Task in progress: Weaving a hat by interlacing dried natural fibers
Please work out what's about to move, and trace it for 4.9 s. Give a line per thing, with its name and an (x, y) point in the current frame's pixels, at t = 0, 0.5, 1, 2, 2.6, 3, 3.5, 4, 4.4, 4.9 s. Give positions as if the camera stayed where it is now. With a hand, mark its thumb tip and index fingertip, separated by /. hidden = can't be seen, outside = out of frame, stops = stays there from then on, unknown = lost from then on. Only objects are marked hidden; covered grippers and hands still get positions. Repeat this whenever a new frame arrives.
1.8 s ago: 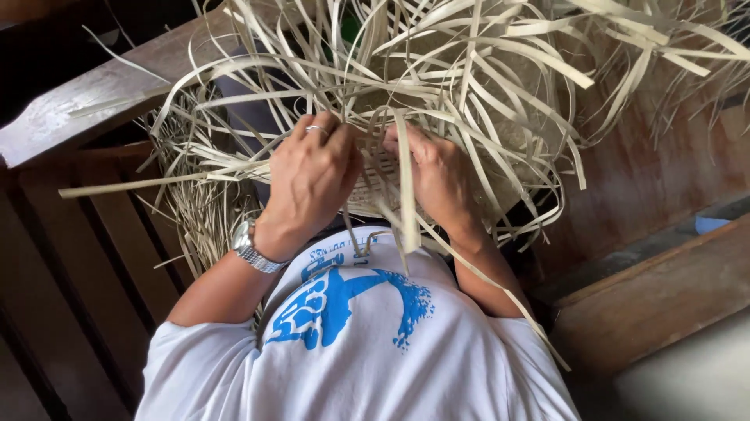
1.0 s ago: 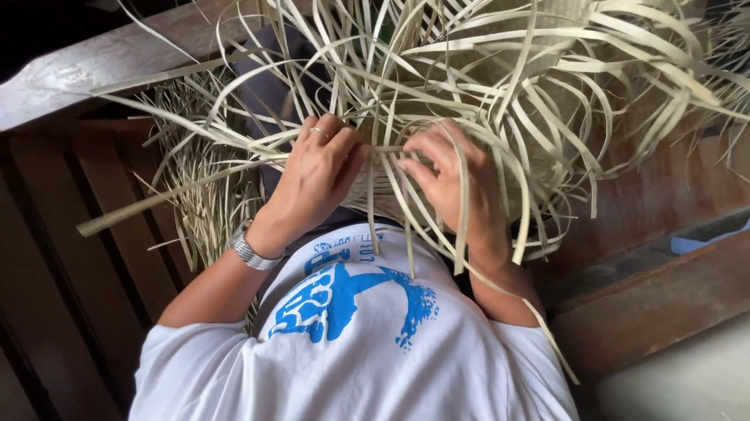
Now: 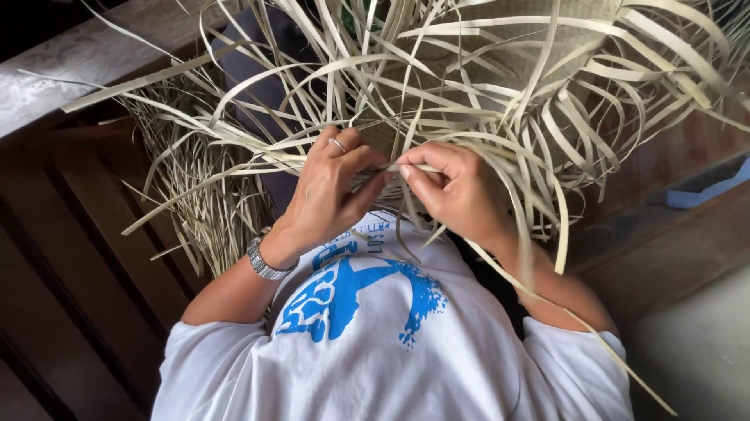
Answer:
partly woven straw hat with loose fibers: (451, 111) (463, 126) (459, 120) (453, 115) (462, 112) (465, 116) (462, 115) (459, 118) (458, 120) (468, 121)
left hand: (391, 175)/(385, 169) (391, 168)/(384, 166) (392, 158)/(382, 161) (396, 173)/(388, 164) (394, 165)/(390, 168) (392, 160)/(387, 171) (398, 162)/(391, 169) (400, 162)/(384, 170) (388, 163)/(386, 171) (399, 164)/(396, 169)
right hand: (401, 169)/(391, 166) (493, 154)/(488, 151) (561, 206)/(577, 175) (403, 162)/(404, 162) (432, 154)/(435, 160) (485, 137)/(471, 135) (437, 148)/(430, 144) (387, 133)/(405, 123) (399, 183)/(403, 187) (407, 202)/(418, 187)

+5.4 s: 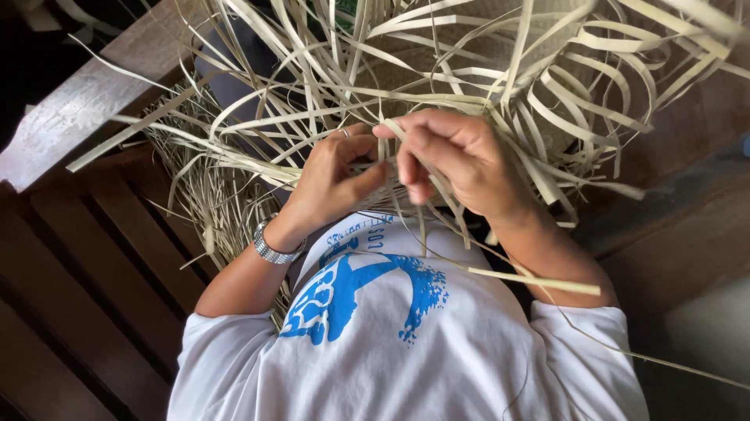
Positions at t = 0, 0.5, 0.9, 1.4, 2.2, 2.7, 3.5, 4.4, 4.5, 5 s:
partly woven straw hat with loose fibers: (451, 99) (461, 100) (467, 105) (472, 105) (463, 105) (459, 104) (541, 201) (414, 95) (420, 96) (424, 100)
left hand: (391, 172)/(372, 179) (392, 167)/(380, 175) (383, 155)/(374, 165) (385, 156)/(376, 164) (387, 174)/(376, 180) (400, 174)/(384, 185) (483, 227)/(480, 226) (368, 165)/(374, 169) (373, 174)/(376, 180) (378, 178)/(362, 185)
right hand: (412, 135)/(386, 133) (385, 137)/(379, 142) (391, 189)/(389, 184) (445, 192)/(427, 173) (406, 180)/(387, 170) (422, 163)/(403, 150) (493, 219)/(488, 220) (378, 165)/(380, 165) (369, 143)/(374, 145) (371, 135)/(383, 151)

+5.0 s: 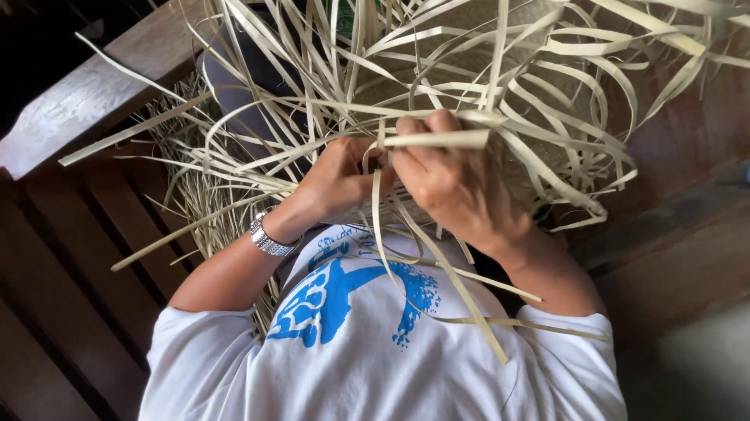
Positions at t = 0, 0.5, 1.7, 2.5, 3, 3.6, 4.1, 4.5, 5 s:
partly woven straw hat with loose fibers: (451, 111) (458, 120) (468, 119) (451, 124) (445, 118) (464, 120) (458, 120) (448, 120) (443, 118)
left hand: (401, 184)/(385, 191) (387, 176)/(389, 176) (411, 169)/(400, 178) (402, 170)/(389, 166) (404, 176)/(399, 171) (427, 163)/(417, 161) (415, 152)/(397, 165) (408, 135)/(387, 158) (356, 15)/(353, 30)
right hand: (400, 142)/(411, 158) (414, 215)/(409, 222) (440, 147)/(424, 132) (428, 212)/(419, 211) (418, 163)/(412, 159) (457, 210)/(467, 201) (430, 161)/(432, 163) (386, 196)/(382, 185) (374, 220)/(385, 218)

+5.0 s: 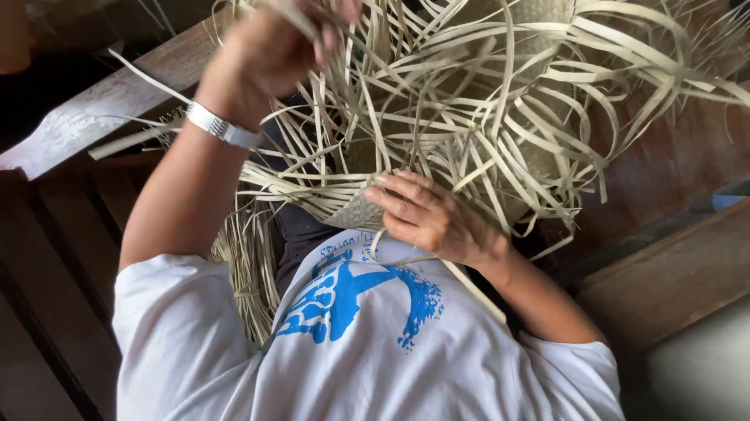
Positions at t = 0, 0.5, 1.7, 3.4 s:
partly woven straw hat with loose fibers: (445, 123) (453, 124) (434, 119) (421, 113)
right hand: (381, 214)/(390, 213) (414, 217)/(384, 217) (573, 19)/(555, 46) unknown

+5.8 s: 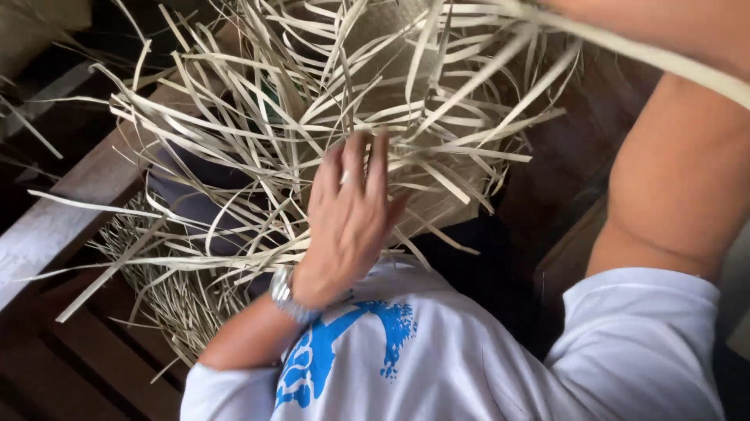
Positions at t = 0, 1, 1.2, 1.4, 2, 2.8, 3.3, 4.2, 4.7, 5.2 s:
partly woven straw hat with loose fibers: (375, 146) (378, 149) (378, 157) (367, 152) (361, 164) (341, 162) (343, 155) (354, 145) (341, 140) (338, 156)
left hand: (398, 193)/(379, 131) (377, 127)/(412, 50) (404, 78)/(403, 81) (362, 87)/(362, 106) (389, 60)/(411, 89) (342, 175)/(326, 175) (369, 203)/(357, 206) (344, 188)/(339, 176) (337, 183)/(338, 176) (290, 173)/(288, 178)
right hand: (706, 58)/(709, 55) (496, 149)/(489, 141) (480, 161)/(479, 146) (478, 167)/(477, 150) (372, 147)/(399, 114) (308, 98)/(342, 90) (331, 80)/(346, 65) unknown

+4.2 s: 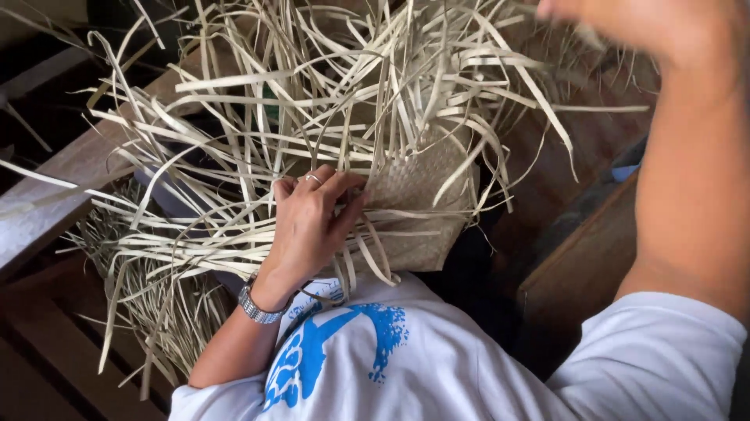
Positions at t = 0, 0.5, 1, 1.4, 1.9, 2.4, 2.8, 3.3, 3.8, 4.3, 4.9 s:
partly woven straw hat with loose fibers: (381, 158) (369, 152) (369, 169) (365, 179) (356, 184) (352, 177) (351, 188) (360, 187) (367, 182) (385, 184) (384, 185)
left hand: (366, 199)/(362, 187) (361, 194)/(362, 187) (320, 180)/(316, 185) (310, 206)/(303, 209) (319, 214)/(309, 226) (317, 234)/(313, 232) (315, 237)/(317, 227) (316, 237)/(319, 246) (327, 234)/(324, 245) (324, 219)/(319, 231) (328, 219)/(322, 233)

